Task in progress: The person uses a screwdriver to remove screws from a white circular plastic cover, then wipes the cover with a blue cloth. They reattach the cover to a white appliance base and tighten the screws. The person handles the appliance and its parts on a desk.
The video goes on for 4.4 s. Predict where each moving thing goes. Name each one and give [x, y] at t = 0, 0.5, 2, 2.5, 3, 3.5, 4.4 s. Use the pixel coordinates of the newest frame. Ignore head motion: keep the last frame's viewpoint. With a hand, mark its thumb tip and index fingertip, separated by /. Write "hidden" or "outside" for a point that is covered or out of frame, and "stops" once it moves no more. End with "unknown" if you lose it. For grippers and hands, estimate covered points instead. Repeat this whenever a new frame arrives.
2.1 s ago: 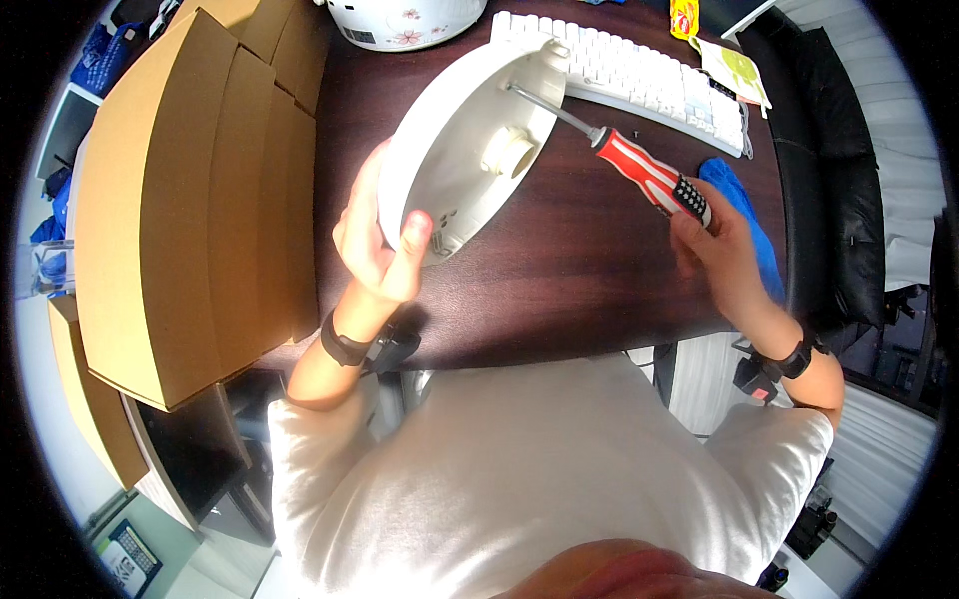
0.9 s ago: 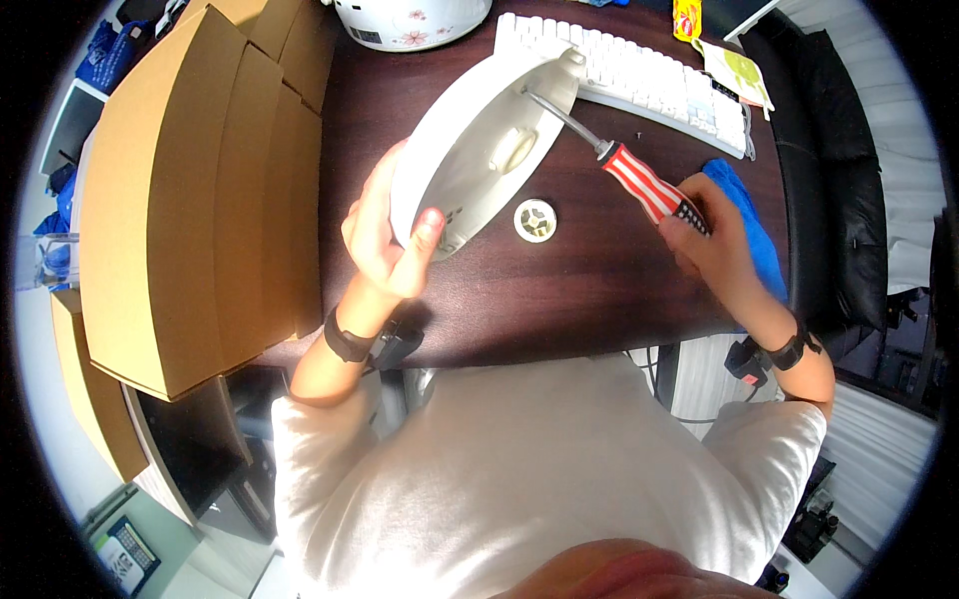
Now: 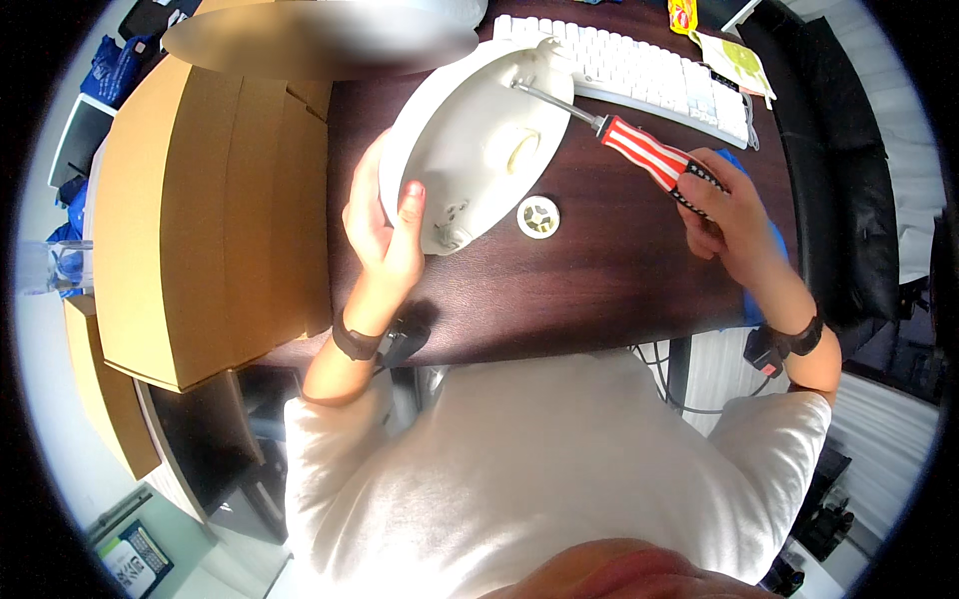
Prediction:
white circular plastic cover: [475, 144] [459, 139] [491, 173] stops
screwdriver with stars-and-stripes handle: [629, 144] [631, 169] [701, 162] [613, 154] [560, 156] stops
left hand: [419, 180]/[390, 132] [394, 165]/[374, 128] [413, 146]/[415, 139] [427, 156]/[413, 122] [433, 160]/[430, 139] [414, 150]/[416, 132] [420, 159]/[427, 149]
right hand: [679, 177]/[674, 184] [685, 193]/[675, 217] [730, 182]/[732, 174] [664, 171]/[653, 153] [612, 159]/[596, 152] [607, 147]/[587, 140] [615, 152]/[596, 144]

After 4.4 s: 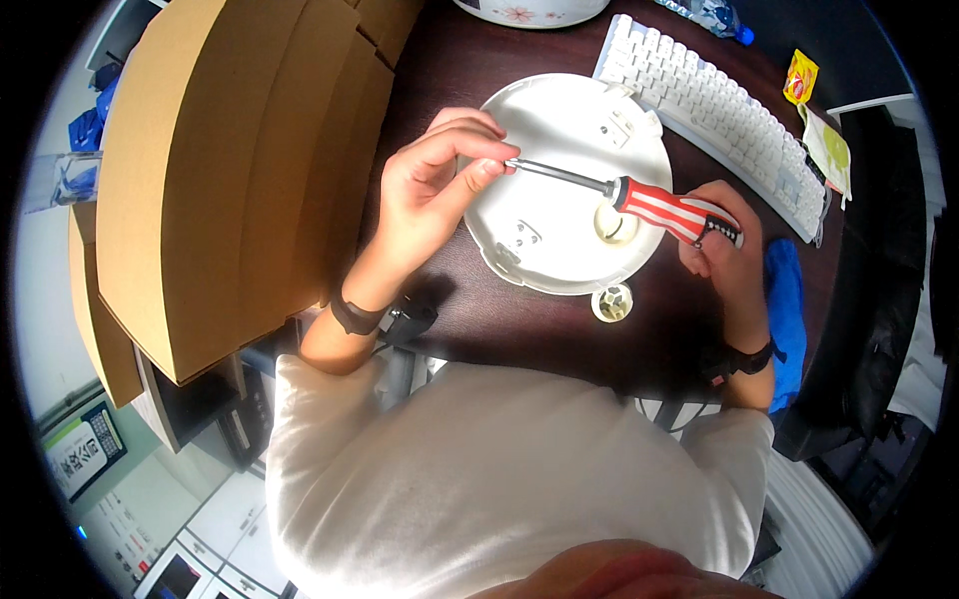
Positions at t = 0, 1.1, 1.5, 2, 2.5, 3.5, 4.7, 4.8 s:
white circular plastic cover: [566, 183] [567, 187] [569, 188] [573, 189] [576, 189] [571, 174] [557, 153] [557, 154]
screwdriver with stars-and-stripes handle: [644, 202] [719, 188] [722, 196] [720, 207] [730, 207] [723, 229] [713, 218] [716, 215]
left hand: [498, 166]/[508, 156] [494, 140]/[479, 117] [505, 147]/[503, 122] [507, 146]/[510, 114] [515, 154]/[513, 111] [499, 173]/[489, 103] [486, 199]/[446, 107] [486, 205]/[445, 112]
right hand: [702, 234]/[683, 207] [759, 218]/[765, 199] [758, 228]/[768, 204] [747, 247]/[765, 217] [772, 231]/[782, 229] [763, 278]/[768, 264] [745, 287]/[764, 269] [757, 281]/[750, 278]

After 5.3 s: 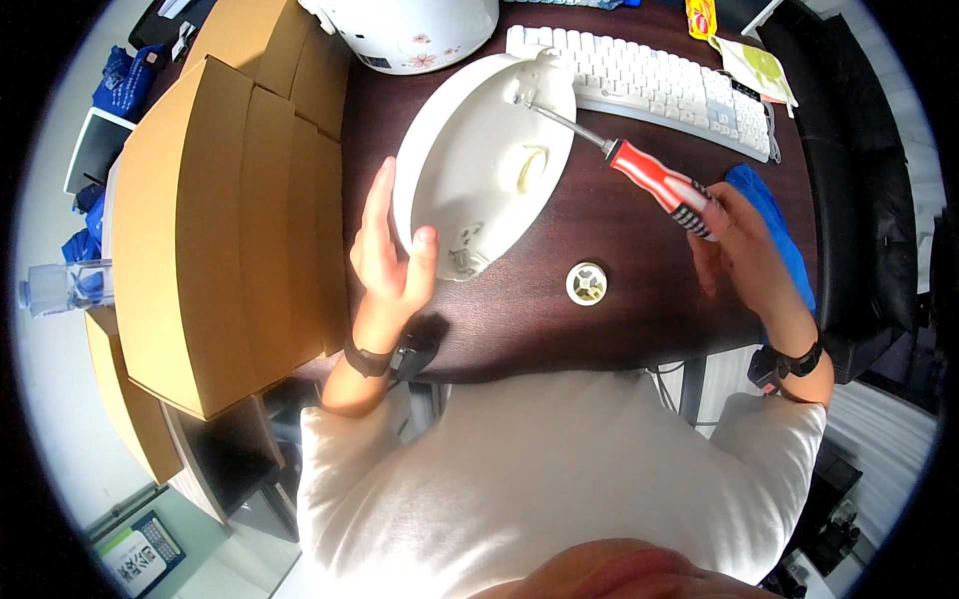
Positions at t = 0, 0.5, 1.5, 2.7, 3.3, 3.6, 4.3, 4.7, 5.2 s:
white circular plastic cover: [484, 162] [487, 155] [496, 159] [504, 159] [484, 156] [494, 157] [495, 157] [493, 157] [485, 156]
screwdriver with stars-and-stripes handle: [637, 168] [636, 179] [635, 188] [637, 194] [633, 179] [638, 179] [638, 179] [635, 178] [629, 170]
left hand: [432, 224]/[381, 165] [437, 234]/[388, 177] [452, 249]/[401, 183] [450, 253]/[397, 188] [421, 247]/[363, 183] [438, 254]/[379, 183] [445, 252]/[384, 183] [447, 250]/[383, 180] [439, 233]/[390, 179]
right hand: [716, 192]/[689, 220] [707, 201]/[671, 231] [694, 217]/[662, 234] [700, 222]/[663, 225] [699, 207]/[664, 217] [696, 219]/[668, 192] [690, 212]/[684, 191] [700, 197]/[669, 190] [689, 205]/[661, 204]

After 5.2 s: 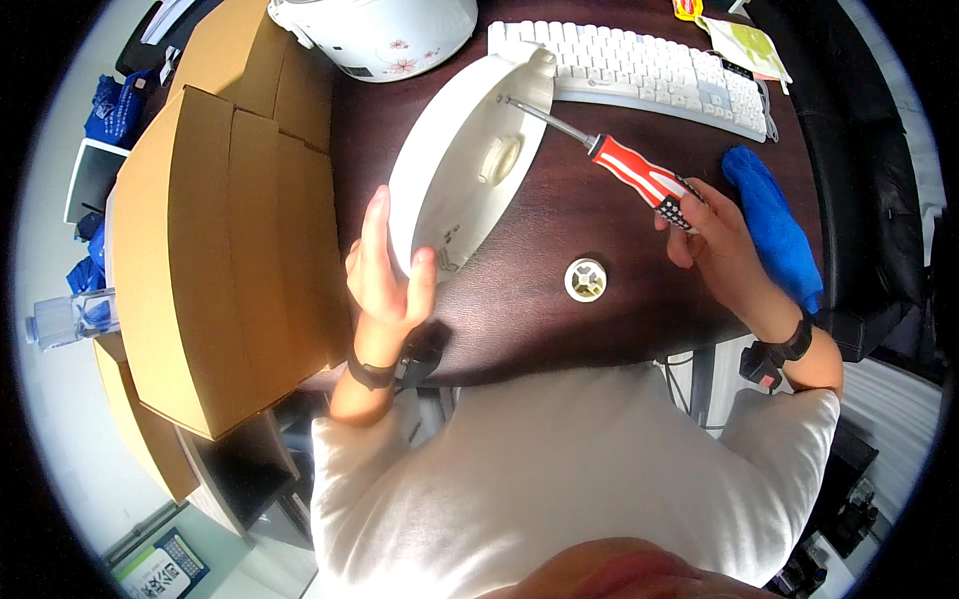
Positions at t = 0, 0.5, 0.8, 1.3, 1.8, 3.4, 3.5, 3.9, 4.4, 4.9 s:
white circular plastic cover: [468, 160] [475, 161] [471, 160] [467, 161] [447, 162] [477, 180] stops
screwdriver with stars-and-stripes handle: [619, 162] [627, 170] [624, 165] [622, 161] [698, 153] [679, 197] stops
small round cream plastic valve cap: [584, 280] [584, 280] [584, 280] [584, 280] [584, 280] [581, 192] [570, 190] [543, 193] stops
left hand: [427, 242]/[372, 192] [429, 250]/[374, 194] [425, 242]/[380, 193] [427, 245]/[370, 191] [364, 200]/[337, 161] [394, 179]/[386, 148] [397, 179]/[388, 148] [402, 181]/[392, 150] stops
right hand: [684, 194]/[656, 194] [662, 218]/[696, 159] [663, 224]/[682, 180] [669, 208]/[673, 179] [738, 189]/[737, 166] [585, 220]/[584, 180] [580, 218]/[579, 178] [546, 222]/[548, 175] [559, 217]/[559, 177] [555, 210]/[546, 177]

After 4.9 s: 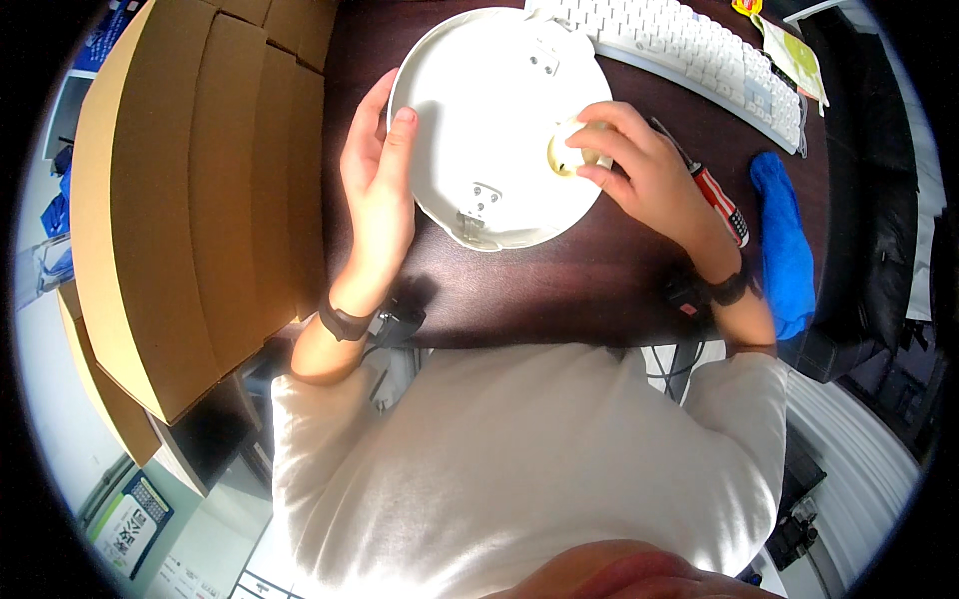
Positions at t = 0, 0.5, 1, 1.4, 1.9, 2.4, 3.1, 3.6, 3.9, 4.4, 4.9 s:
white circular plastic cover: [499, 129] [501, 129] [501, 129] [500, 129] [500, 129] [499, 129] [500, 129] [494, 129] [493, 128] [499, 153] [495, 152]
left hand: [412, 111]/[404, 76] [415, 112]/[408, 76] [413, 113]/[405, 77] [412, 113]/[401, 79] [408, 110]/[404, 77] [407, 110]/[402, 78] [410, 108]/[400, 73] [421, 111]/[407, 74] [420, 108]/[412, 75] [419, 99]/[422, 65] [419, 96]/[423, 66]
right hand: [579, 174]/[579, 135] [602, 166]/[587, 127] [591, 180]/[565, 157] [580, 181]/[564, 144] [578, 175]/[559, 141] [581, 172]/[558, 139] [580, 178]/[559, 144] [592, 168]/[565, 139] [590, 161]/[564, 134] [597, 153]/[576, 121] [595, 161]/[571, 133]

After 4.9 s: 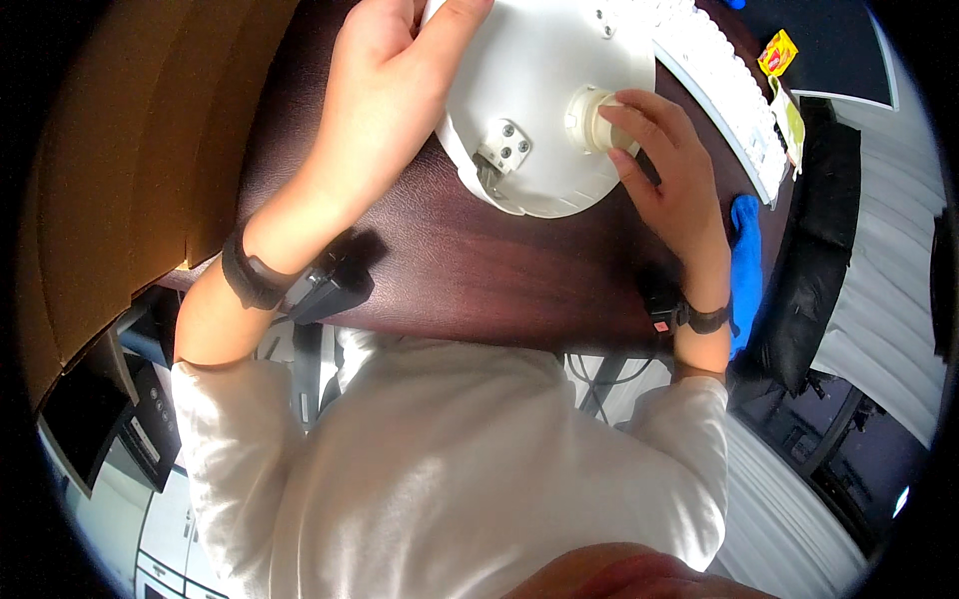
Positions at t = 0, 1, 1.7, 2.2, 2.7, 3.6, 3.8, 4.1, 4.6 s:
white circular plastic cover: [542, 93] [542, 95] [540, 93] [535, 109] [536, 111] [539, 114] [540, 111] [543, 112] [549, 114]
small round cream plastic valve cap: [607, 123] [604, 127] [607, 125] [603, 146] [599, 153] [598, 156] [599, 153] [600, 157] [612, 157]
right hand: [620, 149]/[613, 110] [615, 154]/[605, 108] [613, 150]/[610, 104] [621, 174]/[608, 126] [607, 186]/[605, 130] [598, 181]/[606, 133] [595, 179]/[606, 132] [599, 185]/[609, 134] [610, 182]/[616, 135]

